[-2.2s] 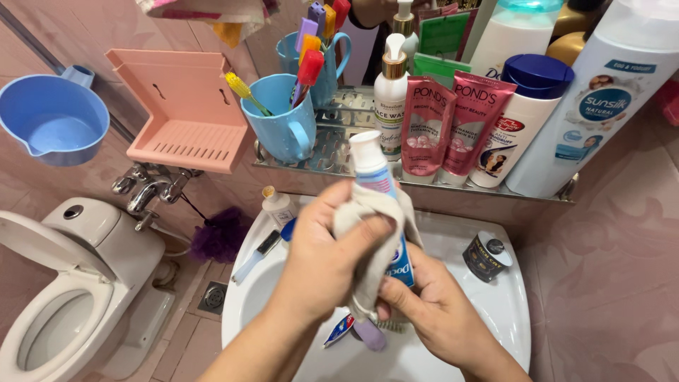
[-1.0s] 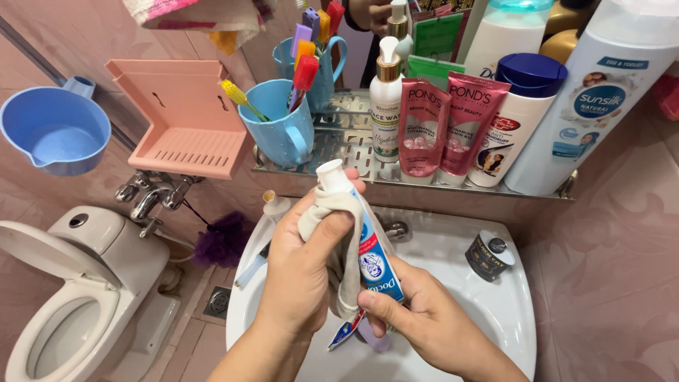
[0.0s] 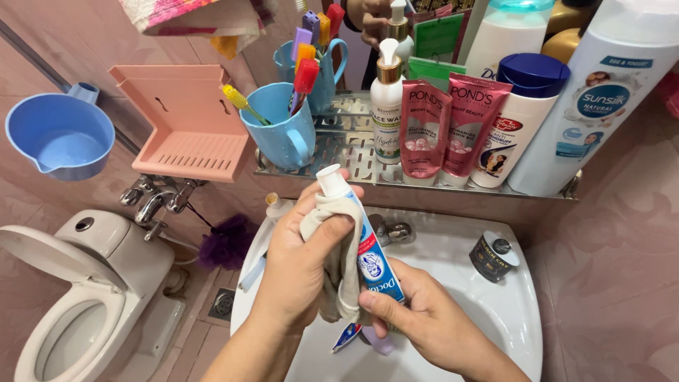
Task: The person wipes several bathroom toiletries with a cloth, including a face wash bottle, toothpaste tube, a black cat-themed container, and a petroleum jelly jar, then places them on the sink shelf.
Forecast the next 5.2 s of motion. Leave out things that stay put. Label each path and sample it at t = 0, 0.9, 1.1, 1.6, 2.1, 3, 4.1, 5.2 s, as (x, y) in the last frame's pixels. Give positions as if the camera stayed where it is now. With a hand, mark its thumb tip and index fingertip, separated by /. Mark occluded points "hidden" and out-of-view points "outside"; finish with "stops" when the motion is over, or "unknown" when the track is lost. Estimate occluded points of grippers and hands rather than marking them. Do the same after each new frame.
blue and white Doctor toothpaste tube: (364, 242) (372, 240) (384, 231) (374, 236) (389, 232) (363, 260) (403, 139) (375, 124)
off-white wiping cloth: (337, 249) (350, 254) (376, 267) (352, 254) (384, 274) (300, 299) (221, 276) (268, 249)
left hand: (343, 221)/(346, 183) (355, 229)/(361, 196) (393, 271)/(404, 248) (367, 230)/(375, 194) (403, 275)/(412, 240) (297, 269)/(307, 237) (202, 268)/(222, 229) (257, 233)/(260, 216)
right hand: (364, 299)/(357, 296) (365, 298)/(360, 297) (378, 299)/(365, 284) (368, 299)/(360, 292) (389, 298)/(374, 278) (391, 298)/(380, 278) (343, 127)/(363, 101) (297, 133)/(325, 91)

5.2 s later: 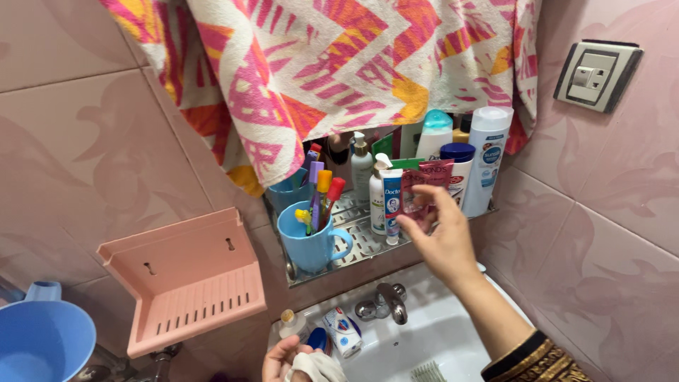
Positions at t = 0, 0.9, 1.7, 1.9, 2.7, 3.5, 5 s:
off-white wiping cloth: (317, 368) (482, 298) (574, 262) (578, 262) (516, 279) (500, 315) (470, 294)
Black Cat talc tin: (471, 282) (471, 282) (471, 282) (471, 282) (447, 306) (444, 323) (451, 333)
left hand: (302, 357)/(292, 341) (392, 332)/(379, 310) (506, 296)/(457, 268) (506, 287)/(452, 262) (484, 302)/(444, 265) (495, 334)/(410, 260) (497, 345)/(454, 270)
right hand: (400, 217)/(414, 189) (519, 298)/(498, 280) (582, 258)/(588, 241) (585, 270)/(589, 251) (541, 261)/(529, 248) (508, 303)/(497, 294) (507, 305)/(482, 300)

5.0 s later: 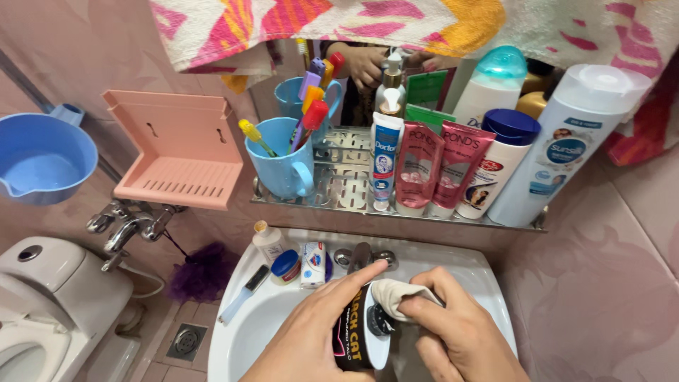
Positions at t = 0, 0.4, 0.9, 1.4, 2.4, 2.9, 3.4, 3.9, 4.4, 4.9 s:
off-white wiping cloth: (401, 302) (387, 277) (316, 311) (341, 279) (384, 298) (400, 287) (409, 265) (397, 254) (374, 263) (380, 278)
Black Cat talc tin: (361, 328) (318, 290) (303, 280) (328, 309) (347, 308) (364, 281) (383, 299) (377, 296) (360, 279) (355, 277)
left hand: (371, 378)/(381, 267) (279, 261)/(329, 239) (248, 264)/(322, 229) (277, 269)/(339, 236) (310, 274)/(346, 240) (353, 275)/(344, 243) (366, 296)/(374, 248) (341, 293)/(363, 257) (320, 284)/(356, 253) (347, 292)/(348, 248)
right hand: (440, 340)/(408, 317) (398, 280)/(429, 237) (321, 350)/(307, 324) (341, 343)/(323, 301) (392, 317)/(381, 268) (393, 308)/(398, 273) (396, 298)/(403, 250) (400, 298)/(394, 249) (375, 341)/(371, 260) (370, 321)/(372, 262)

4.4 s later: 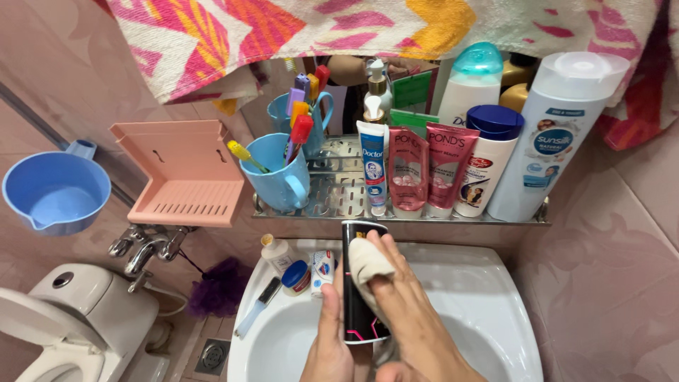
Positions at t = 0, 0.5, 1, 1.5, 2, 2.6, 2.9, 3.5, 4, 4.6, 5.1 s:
off-white wiping cloth: (369, 267) (378, 282) (388, 287) (366, 301) (373, 321) (334, 320) (350, 306) (359, 290) (348, 297) (359, 307) (351, 299)
Black Cat talc tin: (362, 283) (354, 282) (355, 276) (332, 283) (315, 272) (272, 279) (302, 292) (333, 315) (338, 313) (333, 299) (309, 298)
left hand: (319, 291)/(356, 258) (343, 297)/(346, 254) (345, 297)/(346, 255) (339, 299)/(323, 257) (323, 294)/(297, 253) (270, 267)/(283, 241) (286, 280)/(312, 252) (304, 302)/(351, 270) (313, 298)/(358, 282) (300, 300)/(349, 277) (276, 295)/(331, 260)
right hand: (374, 345)/(366, 264) (367, 325)/(371, 266) (393, 306)/(384, 247) (396, 352)/(362, 269) (431, 297)/(370, 273) (315, 381)/(314, 320) (350, 332)/(351, 304) (351, 344)/(351, 294) (348, 335)/(343, 296) (329, 353)/(322, 304) (329, 348)/(323, 294)

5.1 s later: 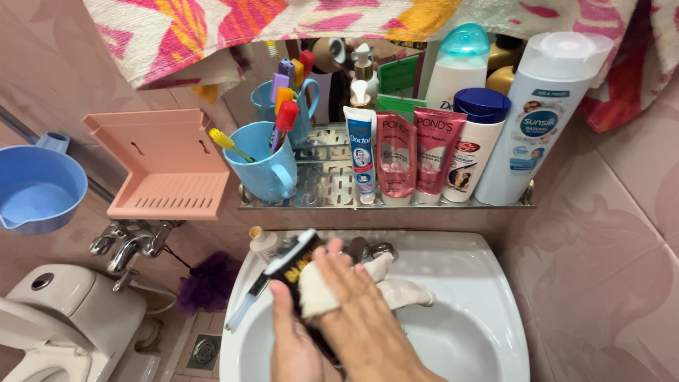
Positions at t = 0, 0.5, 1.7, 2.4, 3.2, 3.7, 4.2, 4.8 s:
off-white wiping cloth: (345, 286) (373, 264) (406, 288) (411, 317) (389, 336) (383, 288) (341, 309) (351, 274)
Black Cat talc tin: (302, 286) (340, 295) (356, 303) (348, 283) (333, 289) (351, 306) (306, 281) (345, 315)
left hand: (269, 284)/(323, 248) (292, 263)/(299, 247) (353, 346)/(367, 264) (335, 314)/(336, 240) (324, 309)/(326, 242) (345, 339)/(357, 264) (285, 291)/(311, 247) (305, 281)/(354, 256)
right hand: (323, 336)/(316, 282) (412, 310)/(372, 249) (440, 261)/(403, 239) (474, 318)/(407, 264) (396, 365)/(377, 311) (414, 343)/(373, 263) (330, 349)/(331, 283) (356, 324)/(343, 265)

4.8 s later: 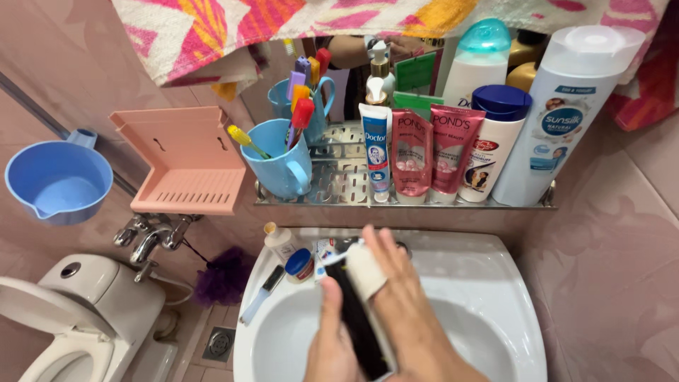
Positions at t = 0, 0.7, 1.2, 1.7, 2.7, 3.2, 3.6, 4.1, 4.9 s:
off-white wiping cloth: (365, 273) (346, 316) (346, 322) (390, 279) (416, 307) (411, 311) (416, 310) (416, 309) (485, 312)
Black Cat talc tin: (358, 313) (284, 255) (273, 257) (337, 256) (311, 179) (327, 184) (343, 167) (347, 167) (349, 168)
blue mug with toothbrushes: (278, 159) (278, 159) (278, 159) (278, 159) (270, 144) (277, 151) (282, 154) stops
left hand: (319, 277)/(368, 255) (218, 247)/(280, 216) (218, 252)/(259, 224) (319, 255)/(316, 234) (302, 176)/(291, 154) (320, 177)/(308, 157) (338, 154)/(330, 135) (333, 158)/(336, 135) (261, 263)/(269, 242)
right hand: (369, 323)/(357, 263) (416, 356)/(353, 270) (370, 278)/(358, 266) (383, 293)/(388, 248) (438, 288)/(419, 258) (434, 288)/(414, 262) (438, 288)/(420, 263) (435, 285)/(423, 263) (539, 281)/(520, 251)

